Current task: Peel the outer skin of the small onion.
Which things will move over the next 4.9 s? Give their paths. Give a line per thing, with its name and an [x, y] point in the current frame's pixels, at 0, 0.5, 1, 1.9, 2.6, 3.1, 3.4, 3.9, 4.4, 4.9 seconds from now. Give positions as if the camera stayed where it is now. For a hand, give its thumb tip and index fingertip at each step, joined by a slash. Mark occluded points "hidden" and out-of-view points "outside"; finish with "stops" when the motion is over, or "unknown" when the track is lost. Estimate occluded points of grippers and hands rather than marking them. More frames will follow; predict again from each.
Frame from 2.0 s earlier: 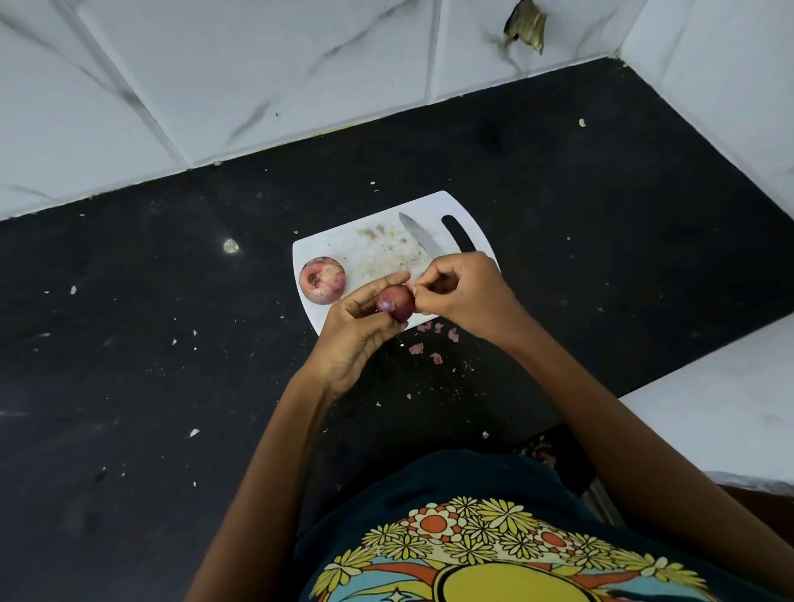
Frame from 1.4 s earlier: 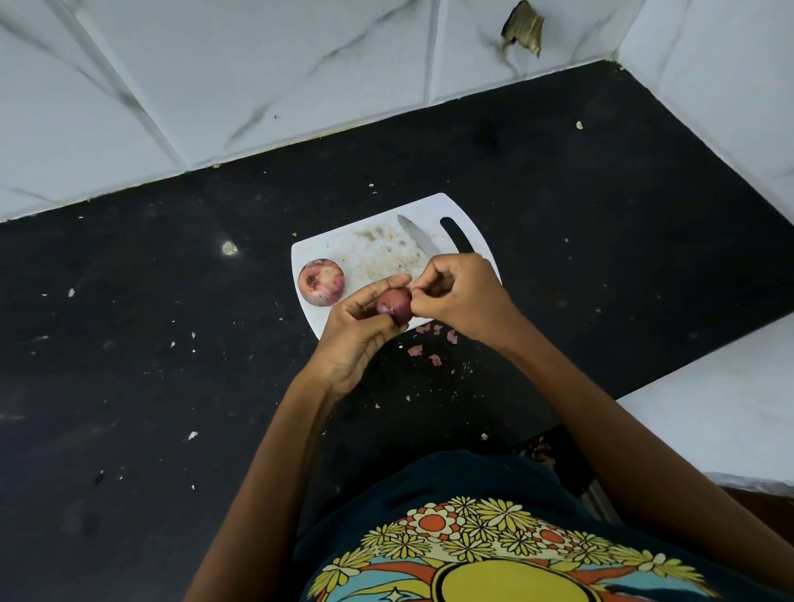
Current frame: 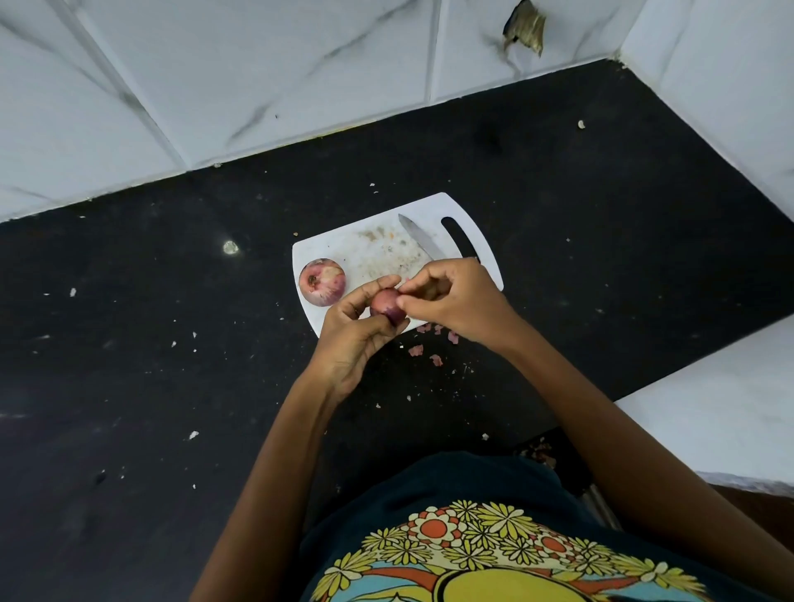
left hand: [392, 336]/[402, 286] [391, 335]/[401, 285] [389, 330]/[401, 282] [402, 321]/[402, 285] [399, 330]/[402, 279] [404, 323]/[400, 280] [408, 327]/[403, 286] [410, 327]/[405, 286] [419, 337]/[413, 291] [414, 339]/[411, 292]
right hand: [400, 303]/[398, 292] [405, 300]/[402, 292] [398, 301]/[400, 292] [398, 301]/[401, 285] [420, 303]/[418, 310] [413, 303]/[413, 290] [425, 299]/[430, 313] [389, 310]/[391, 290] [411, 303]/[407, 298] [403, 318]/[404, 305]

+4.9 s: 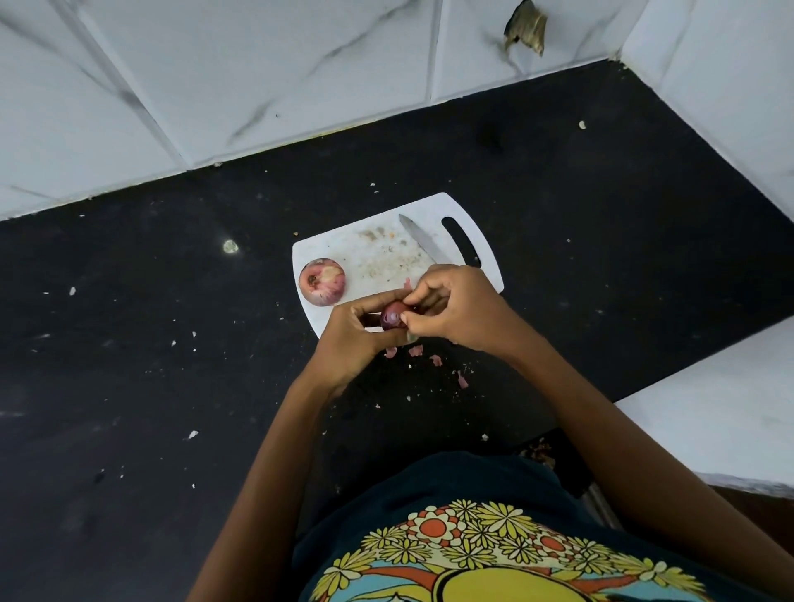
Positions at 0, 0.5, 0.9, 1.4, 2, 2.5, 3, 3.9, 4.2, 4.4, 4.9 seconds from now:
small purple onion: [397, 317] [397, 317] [396, 313] [393, 305] stops
left hand: [414, 340]/[411, 292] [414, 341]/[412, 295] [413, 331]/[412, 288] [414, 326]/[407, 281] [411, 323]/[406, 281] [416, 324]/[411, 283] [414, 326]/[407, 283] [409, 328]/[401, 288] [406, 323]/[403, 284] stops
right hand: [403, 318]/[405, 305] [403, 322]/[406, 310] [395, 318]/[398, 301] [430, 289]/[432, 289] [397, 310]/[404, 291] [401, 313]/[408, 298] [401, 310]/[406, 296] [419, 304]/[414, 293] [433, 299]/[422, 298] [404, 301]/[412, 293] [429, 290]/[426, 289]

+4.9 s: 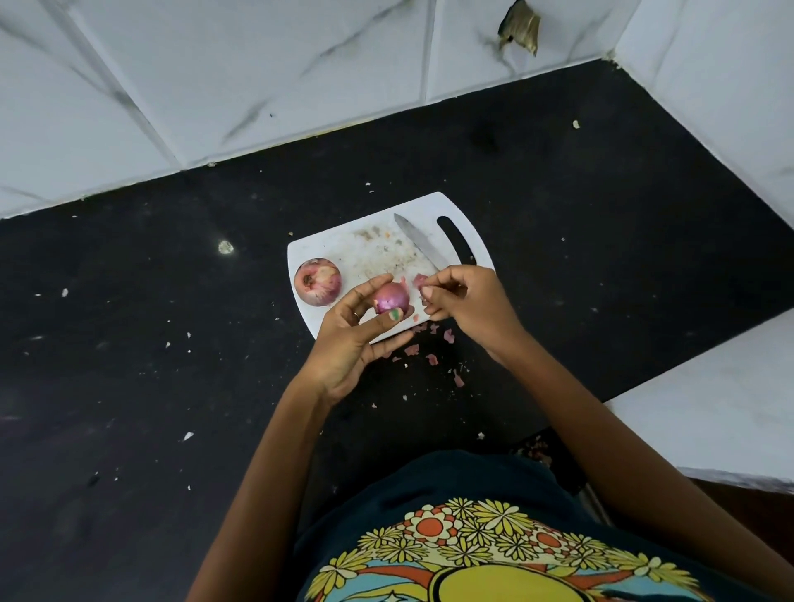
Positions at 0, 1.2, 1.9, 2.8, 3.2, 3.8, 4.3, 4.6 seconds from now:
left hand: [403, 317]/[398, 280] [410, 318]/[404, 277] [413, 320]/[407, 278] [411, 317]/[403, 275] [410, 317]/[402, 276] [404, 323]/[398, 276] [410, 321]/[405, 277] [414, 327]/[411, 280]
right hand: [425, 289]/[421, 288] [397, 300]/[400, 288] [404, 300]/[407, 292] [407, 295]/[409, 286] [414, 295]/[410, 290] [423, 294]/[420, 296] [396, 304]/[400, 289] [412, 297]/[412, 293]

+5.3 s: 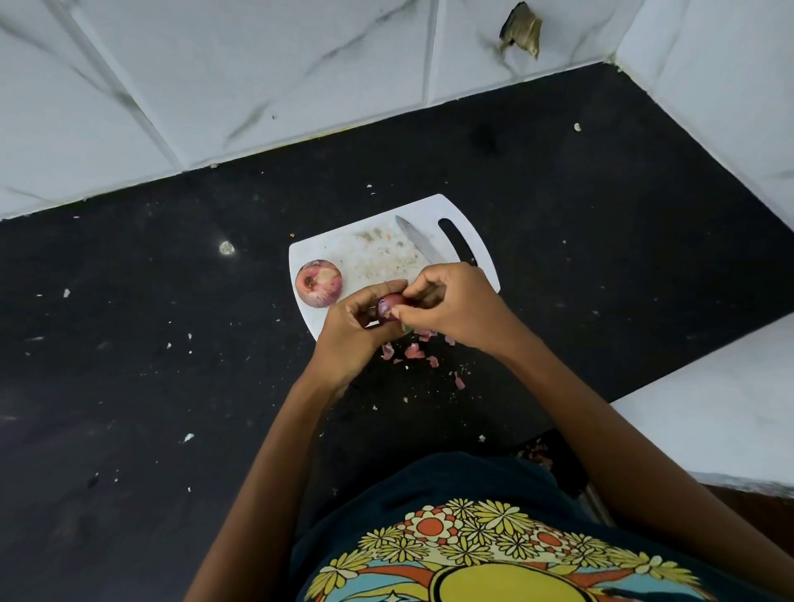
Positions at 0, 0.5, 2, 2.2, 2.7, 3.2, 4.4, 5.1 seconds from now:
left hand: [409, 329]/[407, 287] [411, 332]/[407, 289] [407, 315]/[400, 277] [408, 315]/[394, 268] [411, 311]/[401, 281] [413, 315]/[403, 276] [414, 316]/[404, 274] [395, 330]/[399, 276]
right hand: [391, 311]/[400, 302] [404, 305]/[405, 303] [415, 285]/[413, 289] [394, 295]/[396, 285] [397, 298]/[401, 280] [407, 288]/[407, 283] [418, 282]/[415, 273] [414, 291]/[408, 290]

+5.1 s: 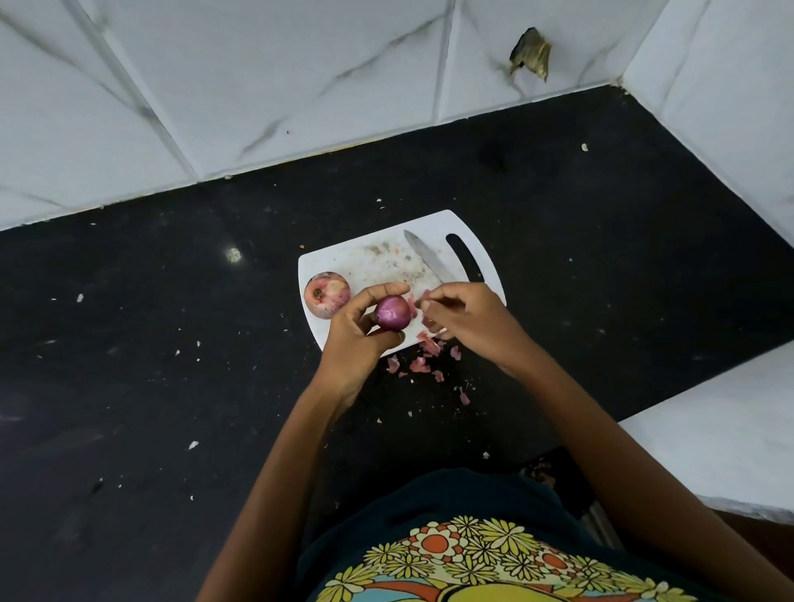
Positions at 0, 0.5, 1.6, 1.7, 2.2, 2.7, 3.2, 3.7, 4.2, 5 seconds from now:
small purple onion: [393, 313] [397, 310] [385, 300] [382, 300] [368, 293] [385, 303] [404, 286] [396, 294] [381, 291] [401, 296]
left hand: [402, 344]/[407, 291] [419, 329]/[410, 284] [374, 294]/[402, 283] [368, 291]/[401, 282] [342, 282]/[395, 283] [361, 285]/[414, 306] [382, 284]/[409, 305] [384, 290]/[404, 304] [374, 288]/[396, 297] [411, 317]/[382, 278]
right hand: [421, 306]/[415, 304] [409, 310]/[408, 300] [432, 322]/[424, 324] [434, 325]/[426, 322] [441, 308]/[428, 307] [412, 301]/[391, 278] [411, 294]/[408, 264] [416, 303]/[417, 283] [429, 345]/[423, 346] [418, 285]/[405, 288]

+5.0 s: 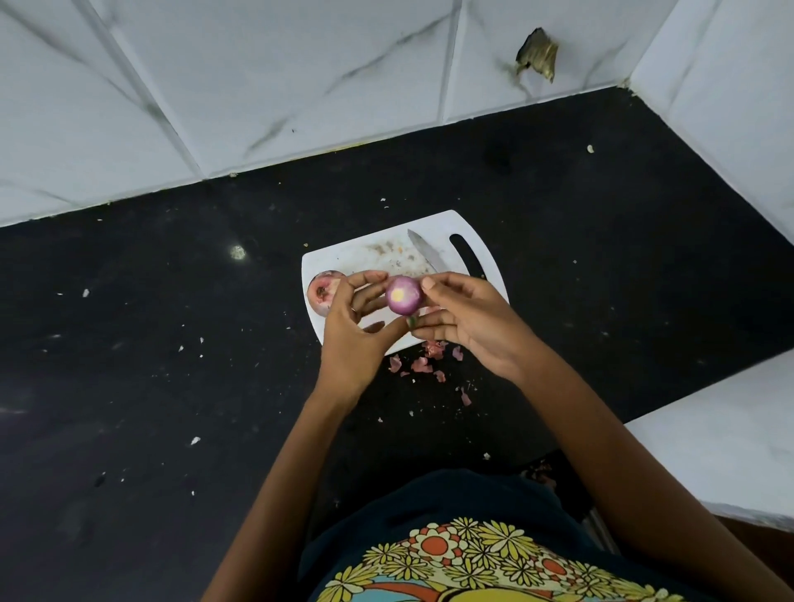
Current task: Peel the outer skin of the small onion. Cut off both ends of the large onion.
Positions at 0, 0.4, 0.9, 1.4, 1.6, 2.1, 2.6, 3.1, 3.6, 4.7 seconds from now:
small purple onion: [404, 295] [404, 315] [399, 320] [368, 325] [353, 326] [352, 330] [354, 329] [354, 329] [354, 329] hidden
large pinkish-red onion: [329, 293] [329, 293] [329, 293] [329, 293] [329, 293] [329, 293] [329, 293] [329, 290] [333, 274] [399, 280]
left hand: [413, 317]/[385, 277] [412, 326]/[399, 292] [405, 339]/[405, 308] [368, 353]/[362, 317] [353, 353]/[346, 314] [352, 354]/[341, 312] [352, 351]/[330, 310] [347, 290]/[306, 274] [353, 283]/[313, 258] [418, 303]/[391, 262]
right hand: [421, 284]/[409, 288] [410, 332]/[411, 275] [401, 336]/[399, 298] [370, 339]/[370, 310] [360, 338]/[355, 311] [365, 343]/[353, 312] [367, 336]/[361, 304] [374, 315]/[367, 286] [367, 312]/[355, 269] [413, 333]/[411, 323]

